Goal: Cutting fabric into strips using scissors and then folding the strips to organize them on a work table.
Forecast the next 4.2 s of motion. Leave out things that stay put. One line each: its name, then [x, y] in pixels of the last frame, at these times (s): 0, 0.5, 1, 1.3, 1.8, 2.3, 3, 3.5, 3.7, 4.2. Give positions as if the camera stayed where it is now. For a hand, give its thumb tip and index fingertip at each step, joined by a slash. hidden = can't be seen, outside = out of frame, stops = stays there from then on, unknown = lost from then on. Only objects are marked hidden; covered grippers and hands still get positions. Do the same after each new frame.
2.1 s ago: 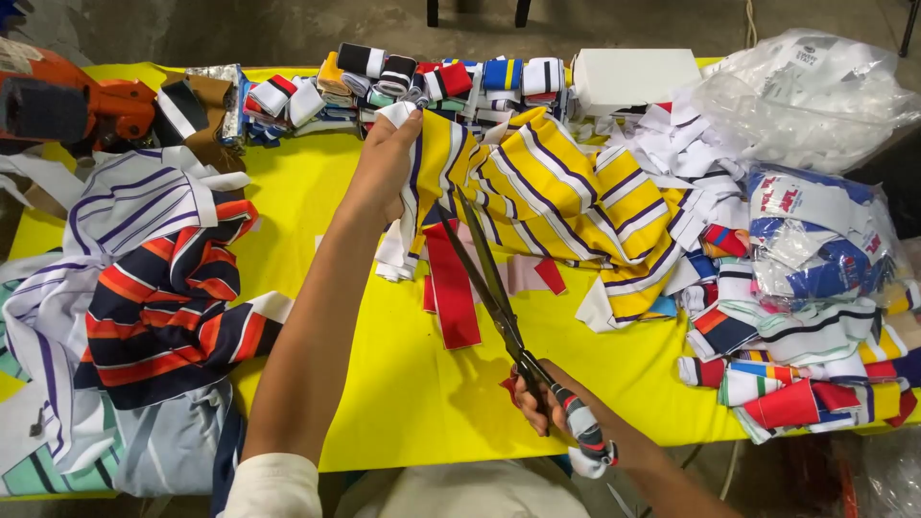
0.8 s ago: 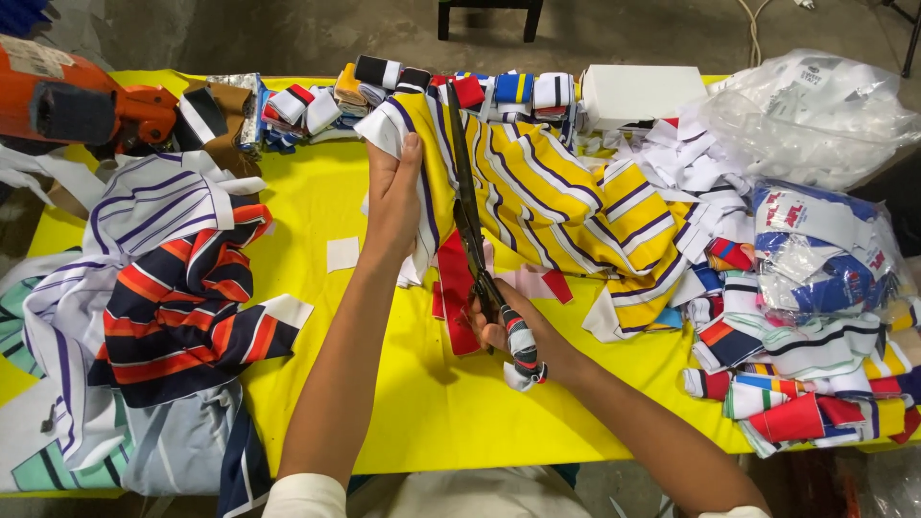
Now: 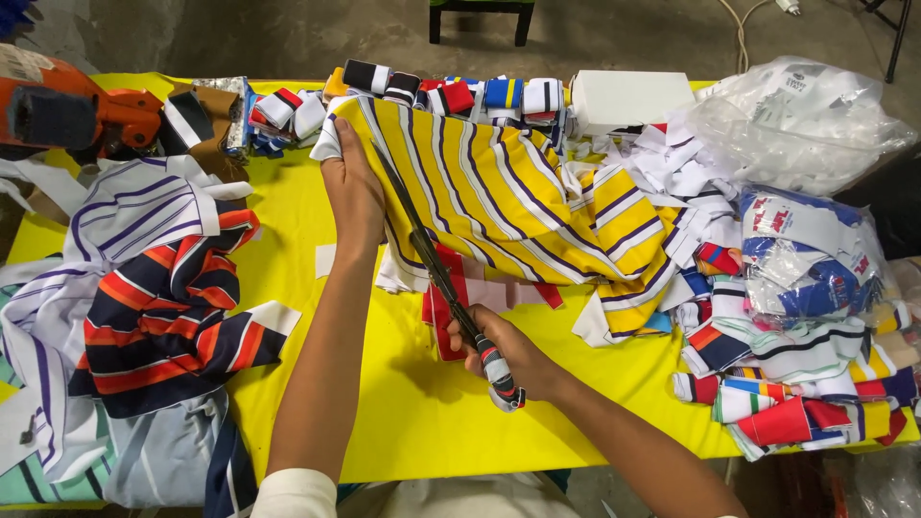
large black tailor's scissors: [445, 285] [461, 284] [459, 287] [466, 284] [470, 283] [462, 289] [465, 291] [473, 277] stops
large yellow striped fabric: [532, 210] [553, 225] [554, 227] [561, 227] [562, 228] [554, 228] [547, 219] [566, 230] stops
yellow and white striped strip: [396, 230] [409, 226] [411, 224] [428, 220] [436, 220] [415, 212] [398, 206] [431, 212] [437, 216] [416, 204]
left hand: [339, 113]/[369, 127] [410, 131]/[400, 157] [402, 131]/[401, 144] [428, 132]/[418, 144] [423, 135]/[411, 120] [368, 126]/[393, 130] [326, 115]/[347, 104] [433, 127]/[410, 124] [450, 155]/[407, 140] [456, 213]/[416, 153]
right hand: [454, 323]/[453, 326] [471, 304]/[461, 319] [483, 308]/[455, 319] [487, 299]/[457, 313] [497, 302]/[467, 311] [479, 307]/[459, 324] [478, 308]/[458, 325] [486, 297]/[467, 311] [485, 290]/[469, 304] [490, 299]/[462, 313]

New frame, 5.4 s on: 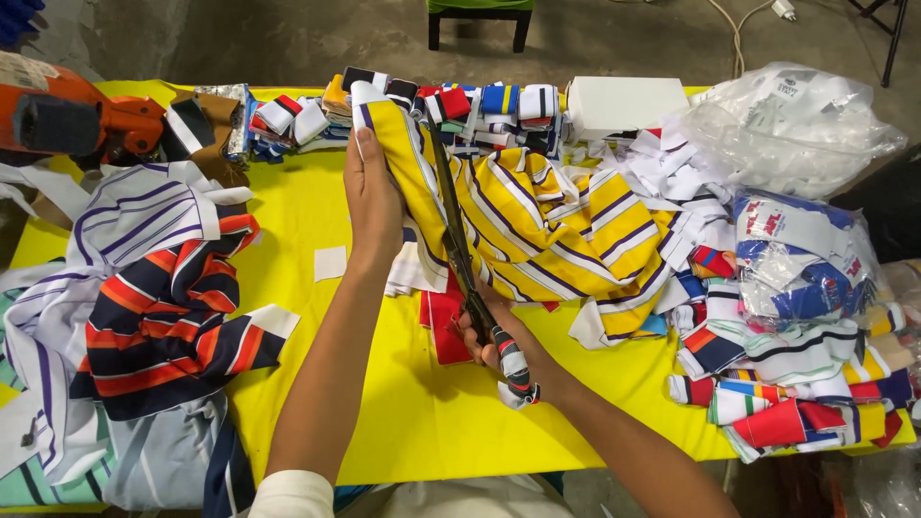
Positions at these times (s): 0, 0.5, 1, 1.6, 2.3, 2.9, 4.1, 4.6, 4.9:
large black tailor's scissors: [468, 283] [476, 273] [497, 264] [481, 277] [464, 291] [470, 286] [468, 287] [471, 288] [480, 284]
large yellow striped fabric: [557, 232] [564, 236] [577, 235] [569, 236] [553, 235] [561, 239] [545, 231] [545, 223] [563, 233]
yellow and white striped strip: [419, 209] [433, 205] [455, 201] [446, 218] [418, 208] [431, 224] [416, 215] [419, 215] [434, 214]
left hand: [369, 123]/[379, 109] [410, 124]/[398, 137] [496, 220]/[462, 173] [440, 135]/[422, 133] [354, 136]/[381, 125] [396, 127]/[409, 135] [352, 128]/[391, 125] [343, 131]/[386, 120] [374, 152]/[404, 146]
right hand: [483, 299]/[455, 312] [491, 289]/[466, 306] [506, 302]/[487, 282] [502, 301]/[457, 297] [486, 313]/[454, 323] [480, 302]/[463, 320] [483, 310]/[462, 330] [481, 308]/[462, 326] [484, 299]/[471, 317]

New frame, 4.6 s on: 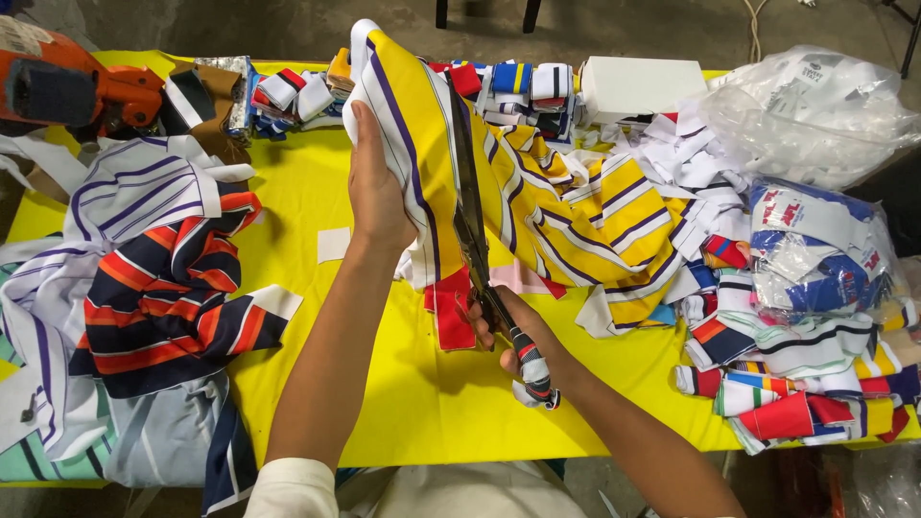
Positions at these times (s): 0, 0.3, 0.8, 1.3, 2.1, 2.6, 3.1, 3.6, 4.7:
large black tailor's scissors: [478, 272] [487, 268] [486, 268] [487, 267] [485, 263] [485, 264] [484, 266] [483, 269] [530, 344]
large yellow striped fabric: [558, 206] [576, 217] [569, 216] [568, 214] [565, 213] [564, 213] [566, 215] [565, 214] [566, 230]
yellow and white striped strip: [429, 194] [443, 194] [438, 196] [436, 196] [435, 195] [436, 194] [436, 195] [436, 196] [412, 223]
left hand: [352, 102]/[396, 93] [383, 127]/[413, 123] [367, 116]/[398, 113] [360, 122]/[396, 110] [363, 115]/[399, 100] [361, 114]/[404, 102] [361, 116]/[403, 99] [361, 119]/[400, 98] [367, 140]/[389, 147]
right hand: [487, 293]/[467, 310] [491, 283]/[477, 301] [489, 281]/[480, 298] [489, 282]/[482, 298] [503, 278]/[487, 292] [501, 291]/[491, 291] [480, 327]/[476, 320] [485, 330]/[479, 324] [585, 398]/[553, 410]

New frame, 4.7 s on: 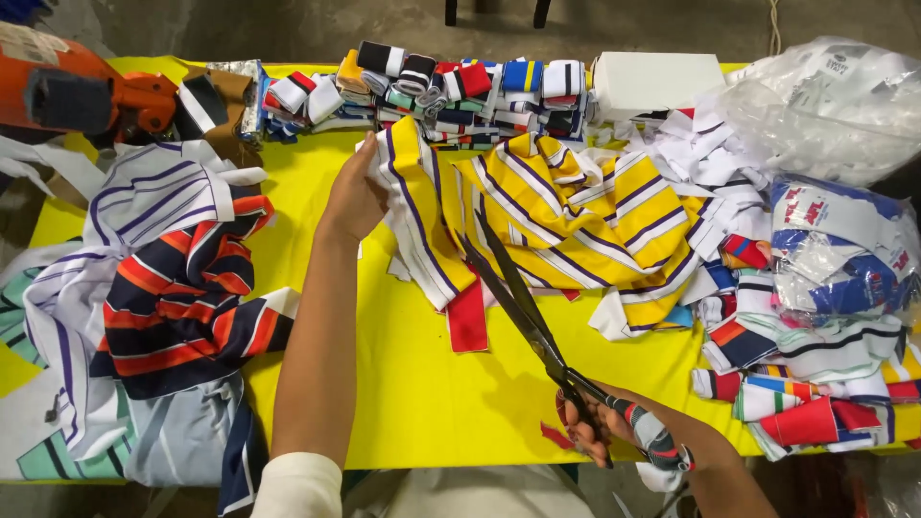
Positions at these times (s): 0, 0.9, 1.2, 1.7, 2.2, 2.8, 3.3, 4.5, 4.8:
large black tailor's scissors: [541, 341] [502, 327] [502, 314] [492, 292] [476, 260] [459, 270] [465, 274] [479, 265] [479, 265]
left hand: [376, 135]/[398, 142] [428, 126]/[416, 136] [440, 134]/[430, 124] [430, 126]/[422, 114] [432, 125]/[399, 90] [372, 108]/[397, 148] [398, 85]/[424, 123] [389, 107]/[415, 109] [384, 104]/[409, 100]
right hand: [597, 397]/[564, 408] [529, 400]/[502, 377] [522, 335]/[503, 368] [510, 335]/[487, 345] [476, 298]/[465, 301] [453, 329]/[455, 318] [482, 286]/[456, 310] [489, 282]/[477, 308] [485, 299]/[473, 306]

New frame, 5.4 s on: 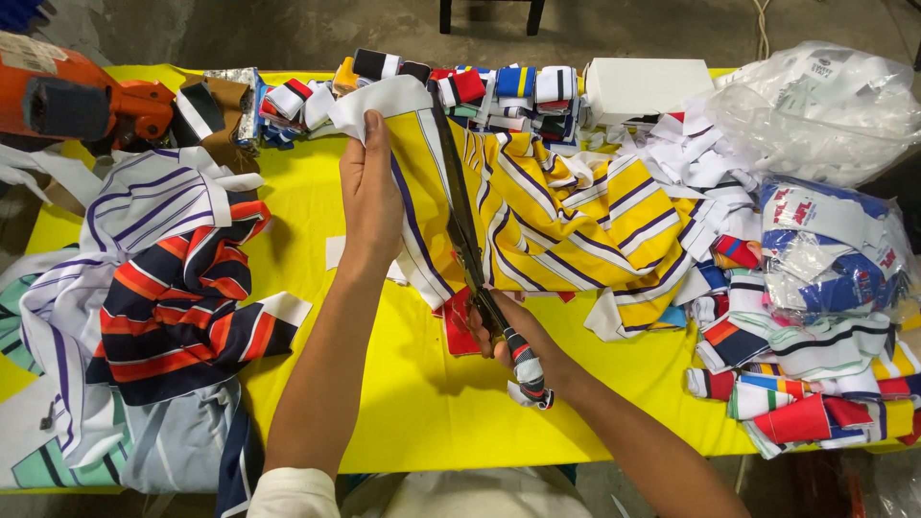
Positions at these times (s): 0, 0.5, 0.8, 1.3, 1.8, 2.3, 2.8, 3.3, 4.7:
large black tailor's scissors: [475, 276] [475, 275] [474, 275] [474, 274] [486, 272] [483, 269] [491, 271] [488, 268] [512, 267]
large yellow striped fabric: [576, 222] [572, 220] [574, 220] [573, 220] [578, 224] [579, 224] [583, 225] [581, 224] [599, 230]
yellow and white striped strip: [426, 216] [423, 218] [425, 216] [424, 218] [441, 217] [435, 216] [448, 220] [445, 220] [480, 222]
left hand: [374, 113]/[400, 105] [368, 114]/[402, 113] [369, 112]/[405, 114] [367, 110]/[404, 116] [399, 131]/[429, 140] [386, 131]/[418, 139] [412, 138]/[441, 148] [406, 135]/[435, 143] [470, 163]/[489, 169]
right hand: [503, 298]/[481, 307] [479, 340]/[477, 321] [477, 338]/[471, 325] [482, 337]/[471, 329] [481, 323]/[480, 318] [490, 334]/[484, 326] [498, 319]/[495, 311] [492, 334]/[485, 329] [504, 312]/[503, 303]

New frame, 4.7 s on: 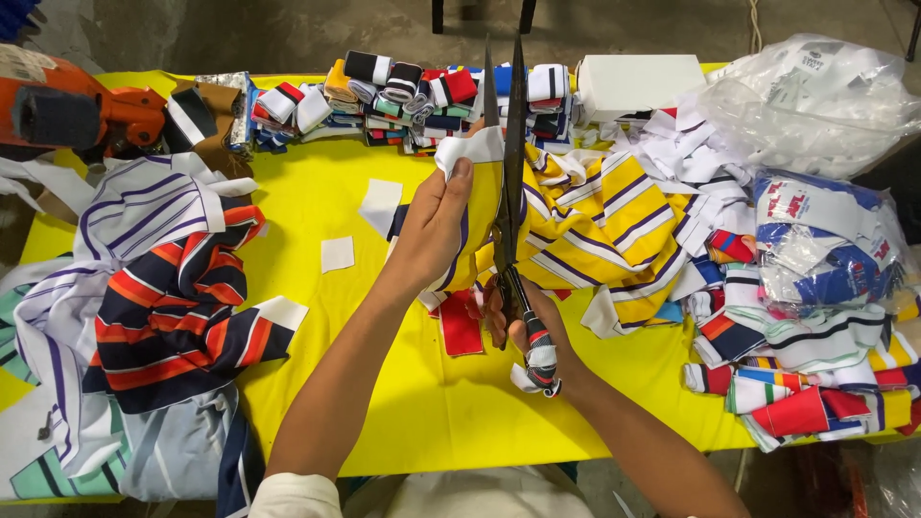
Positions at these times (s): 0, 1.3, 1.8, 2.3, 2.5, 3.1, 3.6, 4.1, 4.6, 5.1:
large black tailor's scissors: [507, 265] [638, 238] [653, 244] [633, 249] [611, 257] [407, 336] [176, 271] [182, 276] stops
large yellow striped fabric: [591, 226] [574, 225] [389, 172] [76, 224] [178, 261] stops
yellow and white striped strip: [471, 220] [369, 270] stops
red and pink fabric strip: [460, 317] [460, 317] [460, 317] [460, 317] [460, 317] [460, 317] [460, 317] [459, 291] [442, 255] [417, 234]
left hand: [461, 161]/[482, 167] [549, 233]/[552, 192] [253, 111]/[290, 90] outside/[31, 163] [55, 233]/[22, 204] [429, 366]/[429, 349] [205, 304]/[171, 271] [336, 286]/[321, 244] [479, 207]/[481, 172] [430, 177]/[425, 158]
right hand: [500, 309]/[498, 300] [609, 291]/[628, 289] [613, 292]/[634, 284] [600, 295]/[618, 286] [585, 306]/[597, 300] [419, 435]/[412, 408] [494, 334]/[490, 295] [485, 277]/[479, 264] [493, 180]/[475, 175] [487, 212]/[484, 187]

